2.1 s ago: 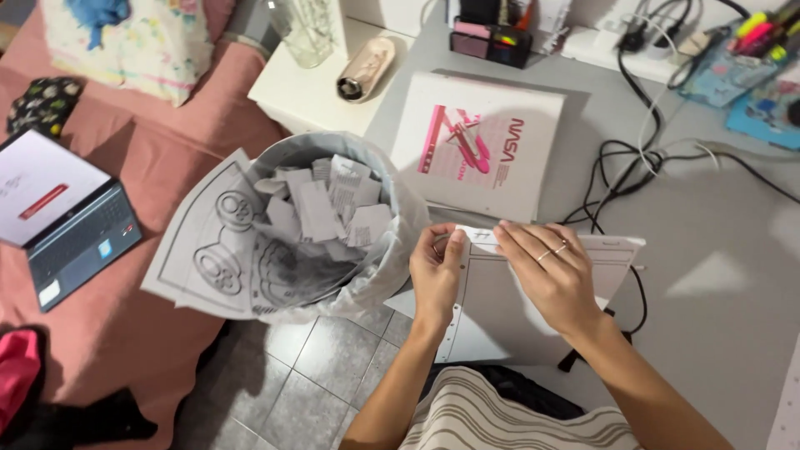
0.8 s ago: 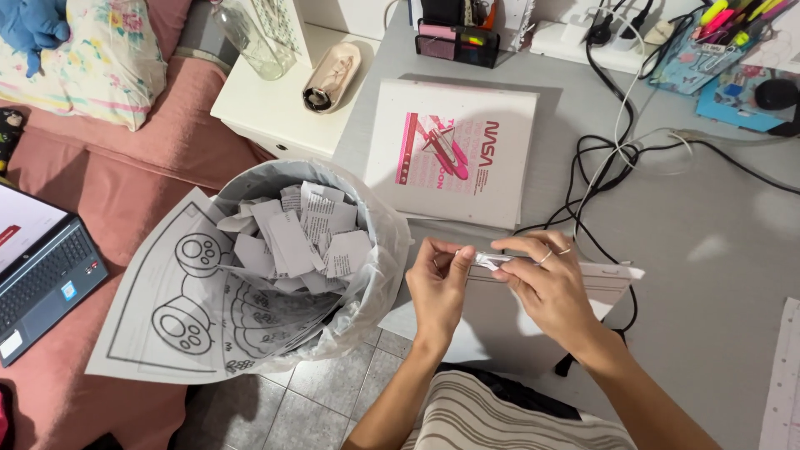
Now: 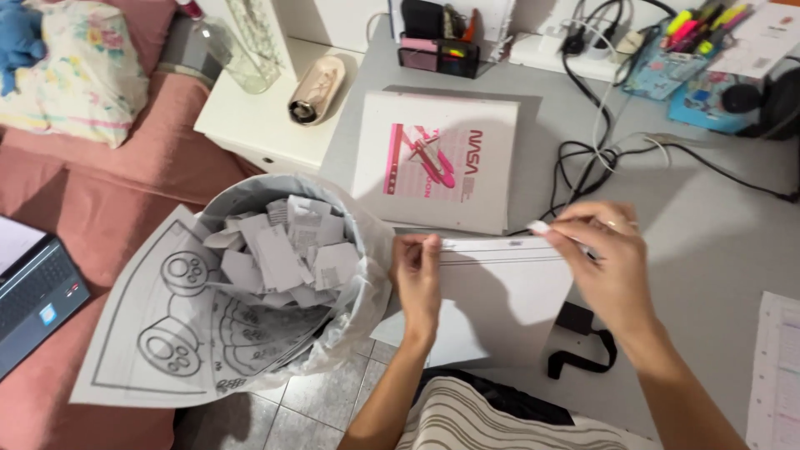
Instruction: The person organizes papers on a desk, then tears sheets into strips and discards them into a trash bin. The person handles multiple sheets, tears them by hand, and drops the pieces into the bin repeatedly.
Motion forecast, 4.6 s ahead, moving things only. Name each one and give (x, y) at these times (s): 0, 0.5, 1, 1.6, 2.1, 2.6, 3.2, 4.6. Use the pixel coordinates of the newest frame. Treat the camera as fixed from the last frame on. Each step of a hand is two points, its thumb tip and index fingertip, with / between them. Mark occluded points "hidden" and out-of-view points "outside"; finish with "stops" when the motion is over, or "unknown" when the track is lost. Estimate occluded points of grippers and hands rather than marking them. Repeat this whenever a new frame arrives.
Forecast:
stack of white hole-punched sheets: (494, 300) (507, 313) (506, 310) (508, 300) (506, 298) (512, 306) (489, 292) (514, 304)
torn white paper strip: (541, 229) (306, 261) stops
torn white paper strip: hidden hidden hidden hidden hidden (525, 258) (659, 203) (325, 281)
left hand: (436, 239)/(431, 243) (440, 264)/(441, 260) (442, 246)/(453, 247) (436, 242)/(449, 245) (435, 241)/(446, 244) (480, 245)/(470, 248) (439, 231)/(432, 235) (446, 260)/(444, 246)
right hand: (546, 234)/(548, 227) (356, 218)/(340, 198) (544, 270)/(550, 255) (543, 261)/(543, 256) (528, 255)/(542, 245) (539, 255)/(543, 269) (670, 213)/(662, 223) (309, 250)/(301, 230)

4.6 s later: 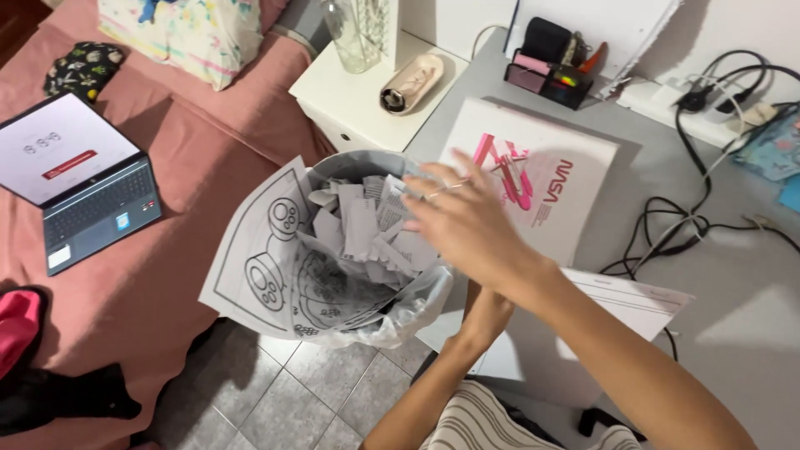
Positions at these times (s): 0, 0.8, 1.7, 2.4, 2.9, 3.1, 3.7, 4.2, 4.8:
stack of white hole-punched sheets: (575, 331) (577, 332) (576, 335) (573, 328) (605, 332) (601, 334) (582, 330) (595, 340) (608, 354)
torn white paper strip: hidden hidden (535, 283) (655, 269) outside (641, 232) (381, 273) stops
left hand: (514, 270)/(516, 257) (523, 282)/(531, 272) (524, 266)/(523, 273) (524, 260)/(519, 270) (547, 259)/(543, 270) (550, 262)/(546, 273) (525, 265)/(525, 274) (527, 273)/(525, 281) (627, 304)/(597, 304)
right hand: (405, 222)/(404, 203) (565, 288)/(564, 275) (542, 285)/(556, 287) (675, 272)/(668, 284) outside (670, 237)/(644, 228) (615, 240)/(627, 212) (650, 298)/(654, 289) (650, 310)/(644, 309)

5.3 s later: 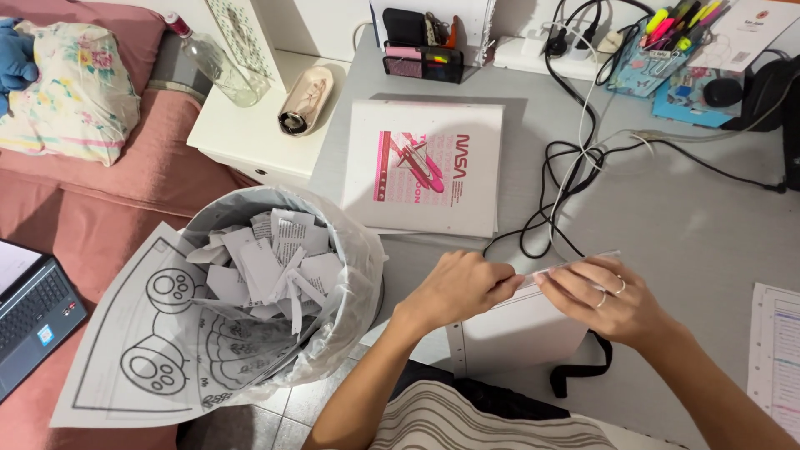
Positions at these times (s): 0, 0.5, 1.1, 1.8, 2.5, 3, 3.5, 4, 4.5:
torn white paper strip: hidden (544, 272) (536, 281) (618, 253) (780, 205) (493, 250) (292, 281) stops
left hand: (518, 279)/(490, 290) (521, 280)/(488, 288) (499, 275)/(499, 275) (481, 263)/(478, 268) (483, 265)/(469, 269) (470, 269)/(469, 271) (465, 258)/(470, 260) (481, 265)/(460, 234) (451, 271)/(456, 268)
right hand: (554, 272)/(542, 276) (559, 272)/(560, 259) (553, 283)/(551, 295) (602, 259)/(604, 245) (764, 189)/(754, 206) (271, 283)/(280, 257) (509, 275)/(491, 240) (532, 276)/(514, 266) (533, 291)/(517, 274)

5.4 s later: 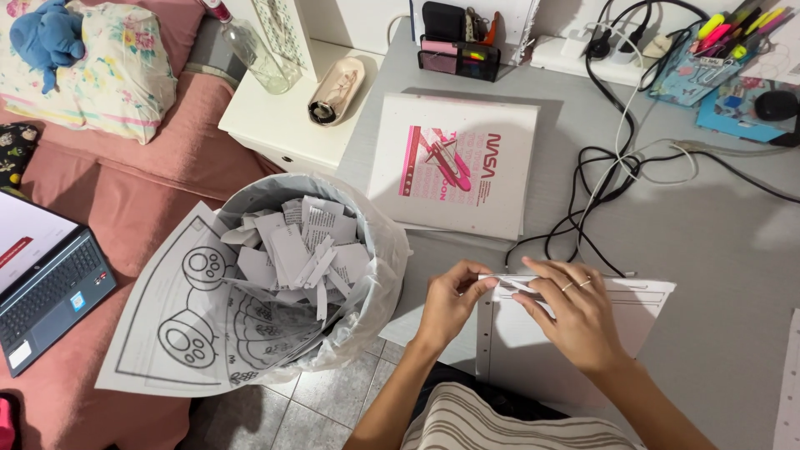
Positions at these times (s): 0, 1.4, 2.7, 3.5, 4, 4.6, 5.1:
stack of white hole-punched sheets: (556, 340) (570, 347) (565, 351) (560, 341) (566, 327) (583, 330) (586, 324)
torn white paper strip: (515, 286) (517, 287) (513, 292) (560, 281) (593, 248) outside (644, 230)
left hand: (495, 282)/(491, 275) (499, 277)/(510, 275) (488, 290)/(504, 290) (506, 282)/(511, 291) (515, 257)/(519, 266) (533, 258)/(535, 266) (534, 258)/(535, 266)
right hand: (516, 294)/(529, 291) (533, 289)/(530, 289) (524, 291)/(533, 294) (558, 282)/(566, 299) (610, 243)/(612, 268) outside (664, 221)/(650, 219)

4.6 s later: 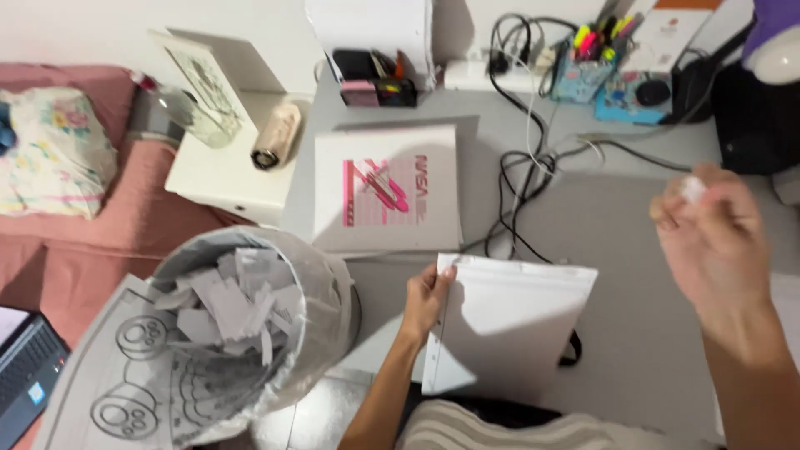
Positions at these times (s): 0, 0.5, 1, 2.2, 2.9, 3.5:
stack of white hole-punched sheets: (504, 328) (505, 321) (478, 331) (515, 322) (506, 306) (469, 320)
torn white paper strip: (691, 189) (515, 233) (260, 267) hidden hidden hidden
small white paper scrap: hidden hidden hidden (453, 241) (278, 251) hidden
left hand: (451, 270)/(455, 277) (450, 270)/(455, 277) (409, 288)/(415, 297) (453, 245)/(460, 265) (435, 254)/(440, 253) (406, 261)/(415, 272)
right hand: (690, 202)/(710, 203) (526, 224)/(519, 223) (270, 280)/(249, 264) (458, 238)/(463, 240) (281, 249)/(278, 246) (421, 265)/(417, 256)

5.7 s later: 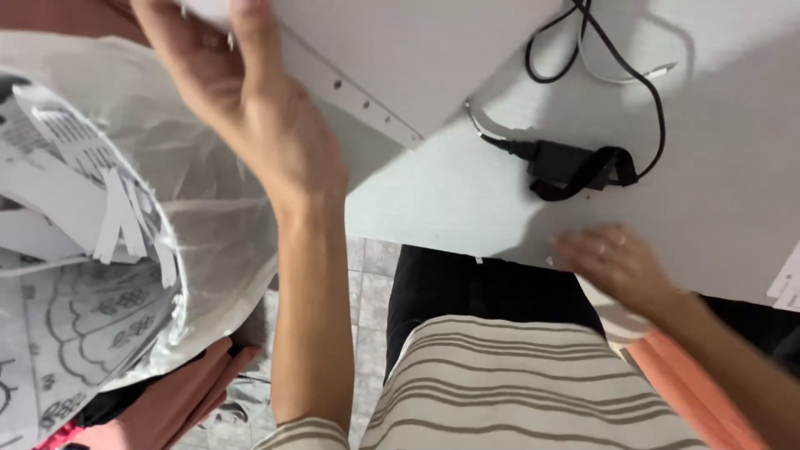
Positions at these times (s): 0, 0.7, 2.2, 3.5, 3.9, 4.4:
stack of white hole-punched sheets: hidden (471, 53) (428, 274) (522, 198) (522, 218) (518, 239)
right hand: (561, 252)/(558, 238) (613, 254)/(604, 258) (140, 173)/(122, 150) outside outside/(633, 26) (564, 71)/(594, 99)

